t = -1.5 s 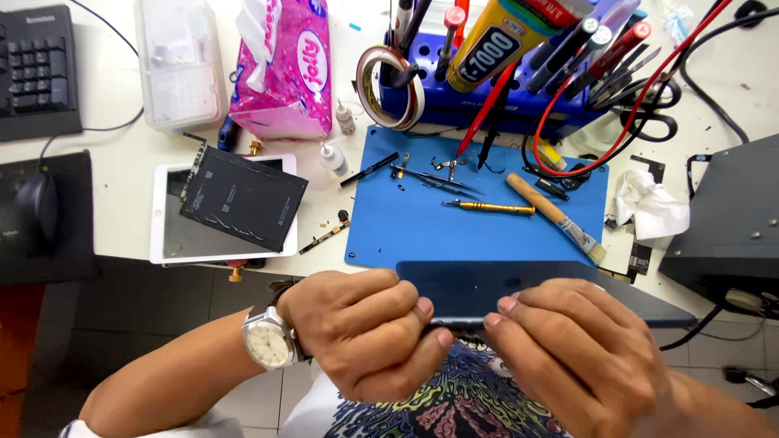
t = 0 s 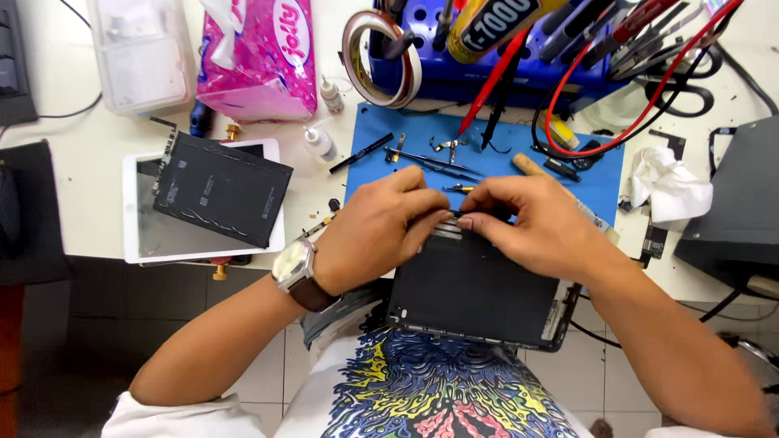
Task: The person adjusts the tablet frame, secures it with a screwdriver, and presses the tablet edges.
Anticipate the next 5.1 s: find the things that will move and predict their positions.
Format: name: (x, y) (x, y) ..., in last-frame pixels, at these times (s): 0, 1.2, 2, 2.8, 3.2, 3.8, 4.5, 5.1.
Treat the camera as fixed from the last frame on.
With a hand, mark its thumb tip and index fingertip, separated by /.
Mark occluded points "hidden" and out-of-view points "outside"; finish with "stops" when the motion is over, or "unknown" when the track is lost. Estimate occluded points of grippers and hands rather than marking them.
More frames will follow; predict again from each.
black tablet frame: (484, 282) (486, 265) (486, 260) stops
left hand: (445, 215)/(443, 211) (432, 211)/(431, 210) (426, 213)/(427, 215) (423, 217)/(425, 212) (421, 220)/(426, 213) (421, 222)/(422, 218) (421, 220)/(421, 218) (423, 218)/(423, 212)

